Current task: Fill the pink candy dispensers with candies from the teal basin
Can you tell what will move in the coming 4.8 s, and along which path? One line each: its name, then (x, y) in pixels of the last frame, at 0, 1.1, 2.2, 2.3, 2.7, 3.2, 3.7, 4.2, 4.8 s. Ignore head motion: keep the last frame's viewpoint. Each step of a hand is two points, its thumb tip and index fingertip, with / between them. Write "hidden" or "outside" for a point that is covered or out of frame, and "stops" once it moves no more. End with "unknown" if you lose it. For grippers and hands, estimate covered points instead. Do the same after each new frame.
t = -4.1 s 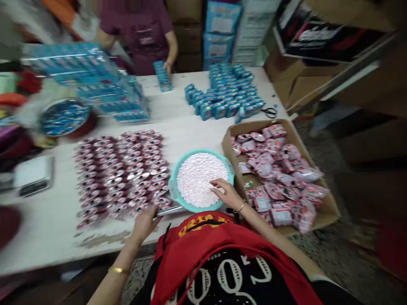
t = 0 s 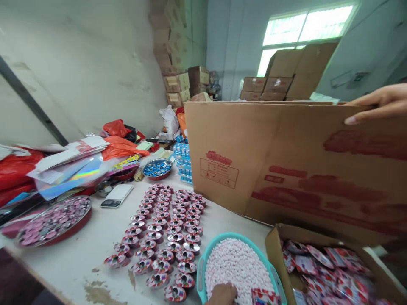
pink candy dispenser: (265, 297) outside outside outside outside outside outside outside outside
left hand: outside/(236, 296) (238, 303)/(237, 297) (235, 300)/(238, 291) (236, 300)/(238, 290) (238, 304)/(238, 296) (238, 300)/(239, 291) (240, 292)/(240, 286) (240, 295)/(239, 289) (240, 299)/(240, 292)
right hand: (291, 247)/(270, 238) outside/(273, 288) unknown

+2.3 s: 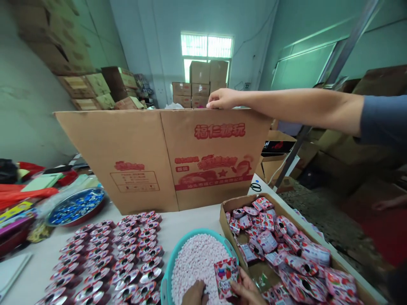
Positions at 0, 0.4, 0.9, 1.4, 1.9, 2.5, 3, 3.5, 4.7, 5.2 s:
narrow metal scoop: hidden hidden (205, 291) (206, 287) (206, 287) (206, 290) (206, 290) (203, 286) (209, 267) (210, 277)
pink candy dispenser: (227, 278) (233, 278) (233, 274) (231, 271) (234, 271) (237, 271) (239, 273) (247, 267) (222, 273) (234, 272)
left hand: (205, 298)/(206, 286) (207, 300)/(206, 293) (206, 296)/(206, 286) (207, 287)/(207, 281) (207, 289)/(207, 284) (207, 293)/(207, 287) (208, 294)/(208, 290) (203, 286)/(202, 284) (200, 265)/(200, 270) (212, 276)/(212, 275)
right hand: (234, 277)/(229, 259) (236, 280)/(232, 259) (234, 274)/(232, 256) (234, 272)/(233, 259) (236, 273)/(236, 259) (239, 271)/(238, 259) (240, 272)/(240, 260) (244, 269)/(247, 258) (227, 280)/(222, 266) (234, 276)/(237, 265)

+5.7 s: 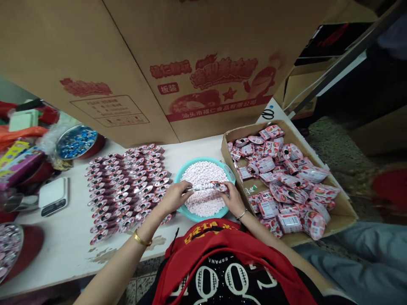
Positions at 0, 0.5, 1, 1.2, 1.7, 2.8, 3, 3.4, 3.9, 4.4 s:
narrow metal scoop: (200, 187) (202, 186) (189, 166) (172, 144) (178, 150) (201, 188) (201, 187) (204, 187) (204, 189) (202, 186)
pink candy dispenser: (219, 187) (216, 191) (185, 171) (168, 148) stops
pink candy dispenser: hidden hidden hidden hidden (258, 158) (225, 187) (218, 187) (215, 189) (226, 184) (221, 185)
left hand: (193, 191)/(193, 188) (196, 190)/(194, 188) (184, 173)/(183, 168) (169, 150)/(168, 147) (175, 156)/(174, 152) (194, 189)/(195, 185) (193, 190)/(195, 187) (196, 188)/(198, 191) (205, 190)/(206, 188) (194, 190)/(195, 186)
right hand: (222, 192)/(222, 184) (216, 195)/(216, 187) (205, 190)/(206, 176) (226, 172)/(226, 165) (255, 162)/(265, 157) (225, 192)/(227, 182) (220, 191)/(219, 184) (221, 193)/(216, 185) (226, 188)/(226, 181) (225, 189)/(222, 181)

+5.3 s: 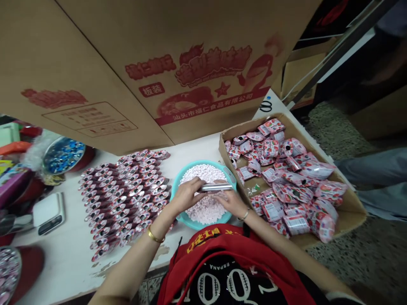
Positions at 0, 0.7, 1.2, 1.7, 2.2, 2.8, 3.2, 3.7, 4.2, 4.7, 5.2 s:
narrow metal scoop: (216, 187) (175, 159) (208, 195) (201, 194) (199, 188) (206, 191) (200, 195) (213, 193) (174, 158) (184, 187) (206, 197)
pink candy dispenser: (215, 191) (165, 159) stops
pink candy dispenser: hidden (254, 167) (243, 187) (219, 194) (218, 193) (224, 200) (214, 194) (211, 199) (172, 163) (169, 165) (169, 165)
pink candy dispenser: hidden hidden hidden (246, 173) (246, 173) (246, 173) (246, 173) (246, 173) (245, 173) (262, 168) (239, 193)
left hand: (204, 191)/(206, 183) (171, 167)/(171, 162) (207, 196)/(209, 192) (193, 199)/(195, 196) (189, 193)/(190, 192) (203, 192)/(204, 188) (194, 199)/(194, 197) (205, 203)/(204, 191) (173, 163)/(169, 162) (178, 190)/(178, 188) (208, 197)/(208, 194)
right hand: (217, 192)/(214, 183) (255, 173)/(254, 161) (244, 190)/(246, 180) (222, 199)/(217, 189) (222, 198)/(217, 189) (226, 204)/(222, 195) (218, 200)/(214, 190) (213, 202)/(208, 193) (253, 176)/(247, 163) (259, 172)/(259, 162) (235, 198)/(237, 188)

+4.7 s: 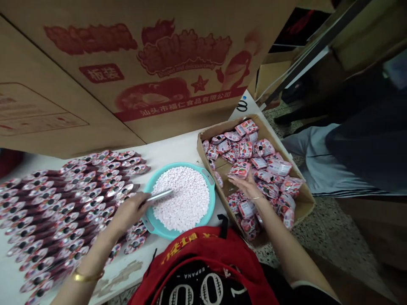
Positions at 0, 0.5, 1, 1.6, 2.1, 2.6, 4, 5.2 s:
narrow metal scoop: (159, 196) (185, 203) (178, 206) (162, 189) (180, 193) (179, 202) (140, 171) (177, 206)
pink candy dispenser: (240, 171) (219, 199) (196, 201) (202, 197) (205, 199) (191, 198) (140, 177) (142, 177)
pink candy dispenser: hidden hidden hidden hidden hidden hidden (245, 147) (194, 195)
left hand: (152, 200)/(151, 197) (187, 204)/(187, 200) (168, 214)/(169, 210) (156, 194)/(159, 193) (176, 197)/(177, 192) (169, 208)/(170, 208) (139, 181)/(136, 176) (169, 214)/(170, 211)
right hand: (238, 176)/(238, 165) (215, 206)/(217, 194) (200, 206)/(193, 196) (202, 202)/(200, 193) (203, 204)/(202, 194) (195, 203)/(189, 194) (234, 153)/(247, 143) (194, 194)/(195, 191)

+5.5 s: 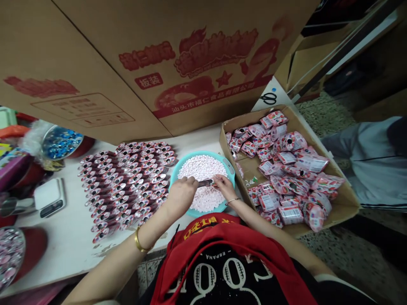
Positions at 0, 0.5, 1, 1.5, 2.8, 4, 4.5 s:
narrow metal scoop: (203, 183) (205, 182) (199, 182) (202, 179) (187, 189) (201, 184) (195, 179)
pink candy dispenser: (213, 182) (219, 193) (213, 184) (207, 184) (169, 167) stops
pink candy dispenser: hidden hidden hidden hidden (266, 162) (213, 184) (223, 180)
left hand: (191, 186)/(194, 187) (205, 183)/(208, 180) (190, 187)/(192, 184) (196, 187)/(196, 180) (182, 189)/(183, 188) (194, 187)/(194, 187) (192, 182)/(194, 180)
right hand: (214, 176)/(215, 176) (221, 185)/(221, 185) (216, 179)/(216, 181) (213, 179)/(212, 180) (263, 154)/(266, 155) (216, 188)/(212, 180) (223, 185)/(224, 177)

